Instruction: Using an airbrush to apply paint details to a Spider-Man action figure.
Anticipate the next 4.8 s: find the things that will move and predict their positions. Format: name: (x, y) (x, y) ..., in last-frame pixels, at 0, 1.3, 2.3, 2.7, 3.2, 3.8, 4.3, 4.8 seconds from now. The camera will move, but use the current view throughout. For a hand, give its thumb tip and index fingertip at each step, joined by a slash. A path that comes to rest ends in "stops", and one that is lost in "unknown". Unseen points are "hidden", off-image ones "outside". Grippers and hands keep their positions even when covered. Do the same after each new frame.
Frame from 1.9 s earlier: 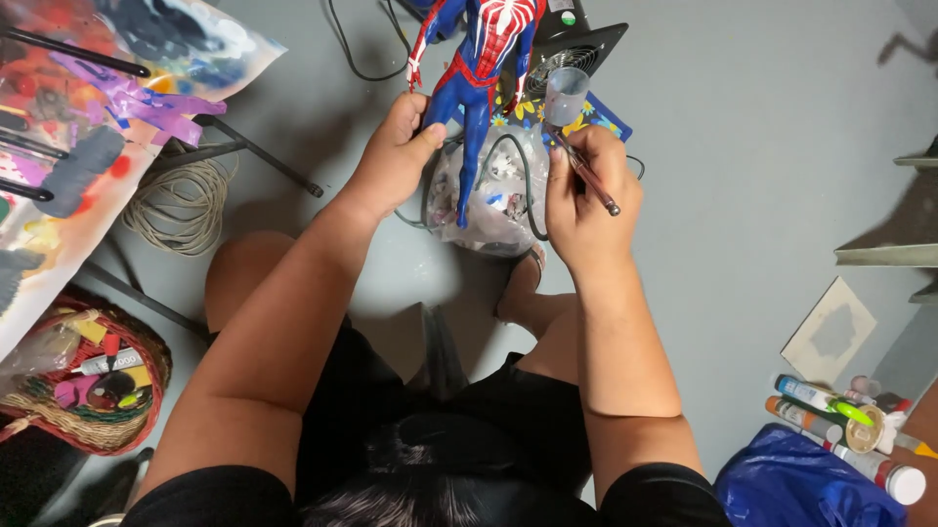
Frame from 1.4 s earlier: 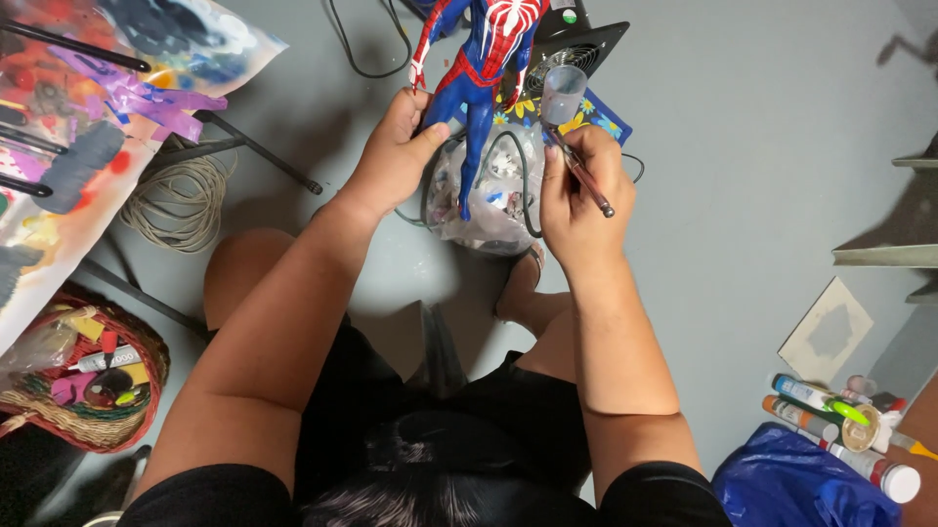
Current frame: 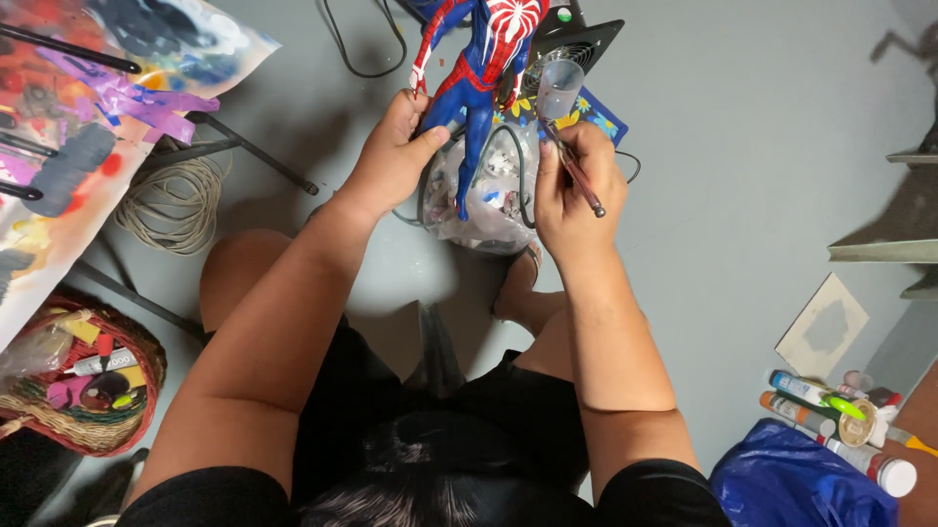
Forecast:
Spider-Man action figure: (475, 73) (452, 57) (447, 56) (447, 66) (454, 73) (460, 81) (460, 84) (466, 96)
airbrush with clear paint cup: (572, 167) (583, 183) (606, 192) (633, 186) (614, 194) (638, 186) (620, 195) (657, 185)
left hand: (444, 130)/(442, 112) (420, 111)/(440, 110) (416, 107)/(433, 113) (419, 111)/(435, 125) (422, 115)/(437, 131) (429, 116)/(442, 139) (432, 121)/(443, 144) (434, 144)/(447, 157)
right hand: (553, 146)/(563, 141) (558, 164)/(572, 160) (579, 177)/(604, 153) (611, 172)/(627, 159) (592, 177)/(607, 173) (617, 165)/(636, 160) (591, 178)/(607, 171) (630, 164)/(648, 156)

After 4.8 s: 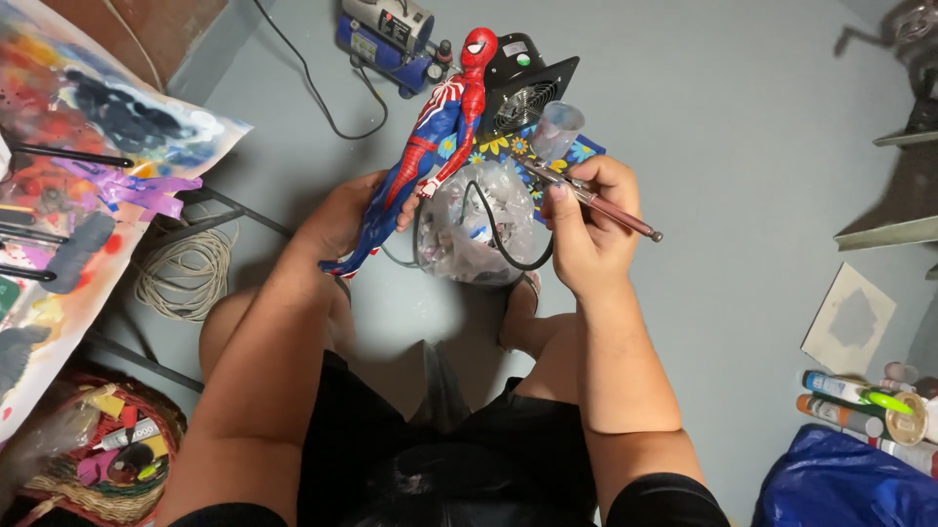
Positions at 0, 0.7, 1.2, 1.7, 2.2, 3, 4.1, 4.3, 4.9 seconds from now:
Spider-Man action figure: (421, 145) (421, 151) (427, 157) (430, 162) (435, 168) (433, 169) (438, 155) stops
airbrush with clear paint cup: (588, 198) (589, 199) (600, 198) (599, 201) (591, 202) (614, 185) (606, 181) (596, 177) (568, 178)
left hand: (398, 189)/(411, 199) (396, 189)/(413, 198) (397, 187)/(414, 202) (392, 192)/(412, 199) (394, 195)/(409, 199) (394, 192)/(411, 193) (406, 190)/(403, 169) (410, 191)/(398, 175) (417, 195)/(408, 172)
right hand: (561, 183)/(575, 174) (558, 185)/(571, 176) (572, 181)/(587, 174) (570, 181)/(584, 175) (563, 187)/(576, 181) (588, 173)/(601, 164) (585, 167)/(597, 148) (576, 161)/(582, 147) (548, 167)/(561, 158)

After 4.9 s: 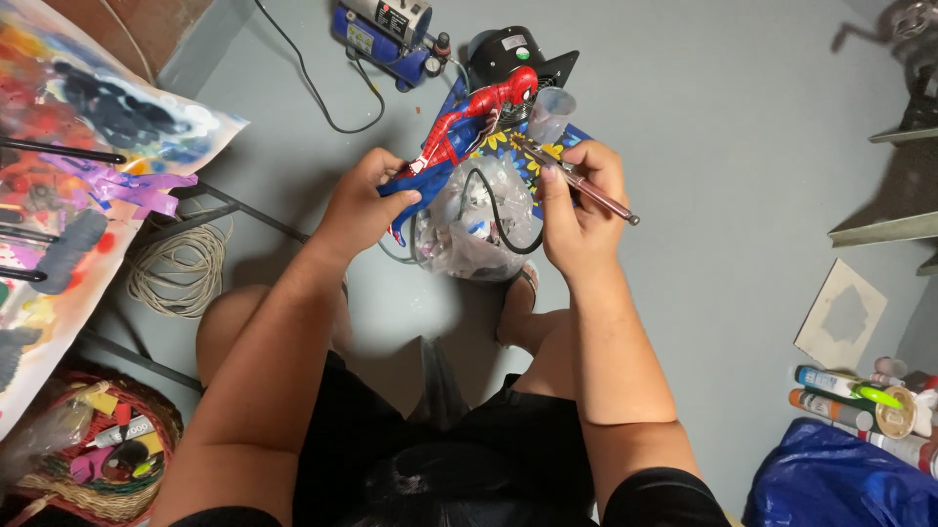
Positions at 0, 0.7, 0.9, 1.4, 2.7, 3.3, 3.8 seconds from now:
Spider-Man action figure: (443, 149) (441, 146) (440, 145) (438, 144) (436, 132) stops
left hand: (418, 192)/(408, 169) (419, 196)/(408, 170) (420, 195)/(410, 168) (413, 193)/(403, 167) (392, 177)/(389, 155) (391, 168)/(382, 158) (389, 169)/(380, 160)

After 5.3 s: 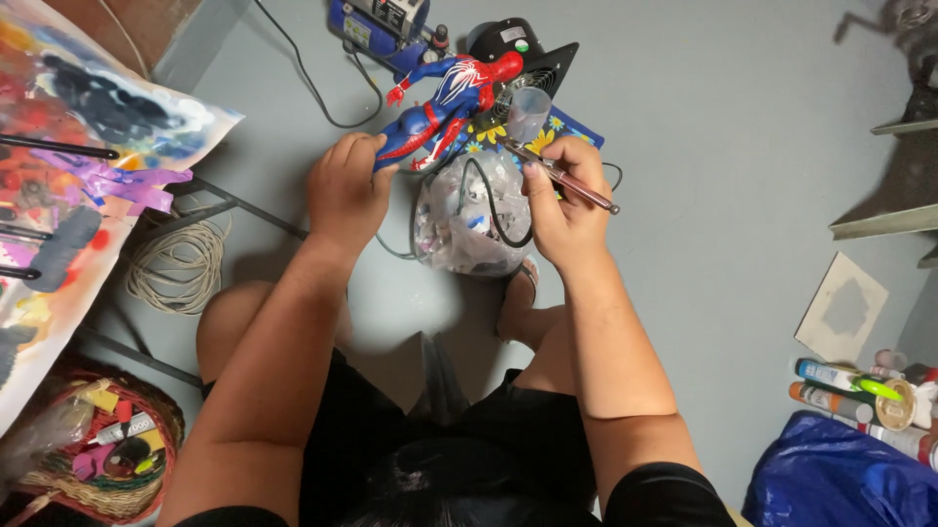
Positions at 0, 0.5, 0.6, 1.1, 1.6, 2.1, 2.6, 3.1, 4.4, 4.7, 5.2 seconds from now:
Spider-Man action figure: (432, 117) (437, 122) (437, 122) (434, 125) (438, 131) (437, 135) (441, 137) (444, 142) (453, 146) (456, 147) (441, 139)
airbrush with clear paint cup: (557, 174) (538, 180) (531, 183) (528, 183) (548, 174) (522, 184) (559, 164) (521, 185) (507, 184) (519, 180) (498, 187)
left hand: (392, 165)/(381, 144) (401, 168)/(388, 149) (401, 168)/(387, 149) (401, 167)/(385, 148) (405, 173)/(391, 153) (409, 179)/(397, 158) (415, 183)/(400, 160) (419, 187)/(406, 165) (426, 193)/(421, 176) (431, 194)/(428, 182) (427, 191)/(417, 179)
right hand: (534, 160)/(547, 153) (515, 169)/(526, 164) (510, 175)/(518, 169) (507, 172)/(514, 167) (528, 159)/(539, 151) (499, 174)/(509, 167) (541, 150)/(553, 141) (495, 173)/(506, 165) (487, 172)/(495, 169) (494, 164)/(505, 156) (475, 177)/(483, 172)

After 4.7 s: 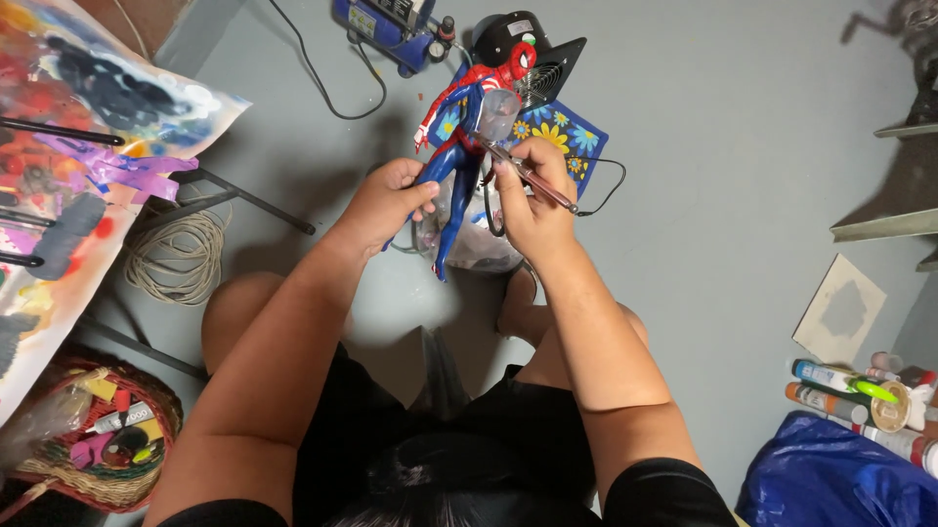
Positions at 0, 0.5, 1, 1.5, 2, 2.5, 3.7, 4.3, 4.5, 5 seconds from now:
Spider-Man action figure: (463, 141) (448, 133) (431, 127) (427, 126) (448, 133) (463, 140) (453, 141) (441, 131) stops
airbrush with clear paint cup: (529, 176) (508, 182) (493, 187) (482, 193) (505, 174) (524, 162) (504, 174) stops
left hand: (437, 187)/(435, 176) (433, 185)/(423, 172) (421, 180)/(400, 164) (416, 177)/(393, 160) (435, 183)/(426, 176) (442, 188)/(438, 185) (440, 195)/(426, 182) (429, 184)/(411, 167) stops
right hand: (504, 159)/(516, 151) (485, 171)/(493, 166) (472, 178)/(479, 173) (459, 184)/(468, 178) (488, 167)/(496, 159) (506, 151)/(513, 144) (484, 160)/(491, 155) stops

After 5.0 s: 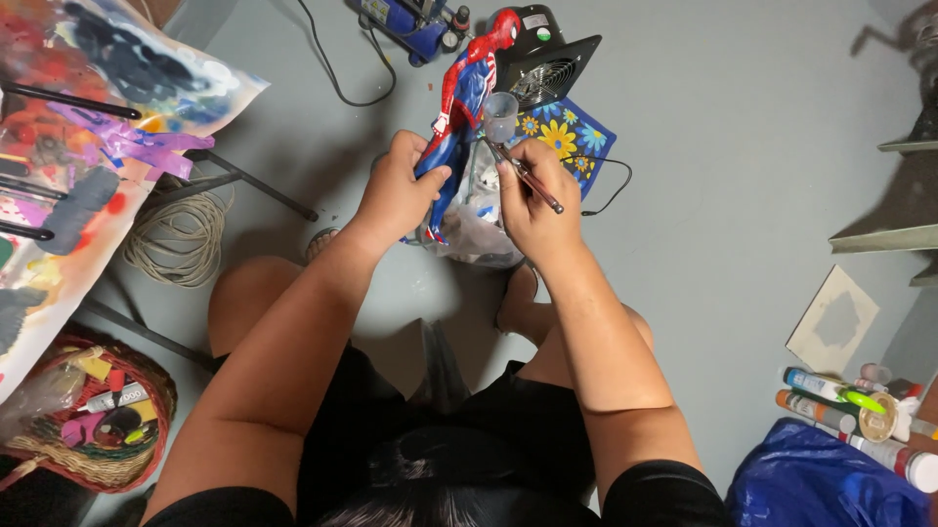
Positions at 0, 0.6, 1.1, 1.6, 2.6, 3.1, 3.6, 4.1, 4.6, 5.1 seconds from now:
airbrush with clear paint cup: (525, 174) (566, 163) (561, 167) (567, 170) (573, 168) (586, 165) (586, 170) (629, 167) (683, 197) (740, 240)
left hand: (444, 171)/(428, 153) (438, 155)/(434, 143) (439, 156)/(435, 142) (438, 156)/(437, 144) (438, 153)/(440, 145) (436, 148)/(443, 146) (437, 153)/(448, 151) (436, 155)/(442, 148) (431, 147)/(438, 129) (430, 153)/(444, 124)
right hand: (505, 160)/(513, 155) (546, 147)/(557, 140) (542, 151)/(553, 145) (546, 153)/(560, 147) (554, 149)/(566, 142) (565, 145)/(580, 139) (565, 151)/(580, 144) (607, 149)/(633, 131) (664, 178)/(697, 167) (722, 222)/(761, 225)

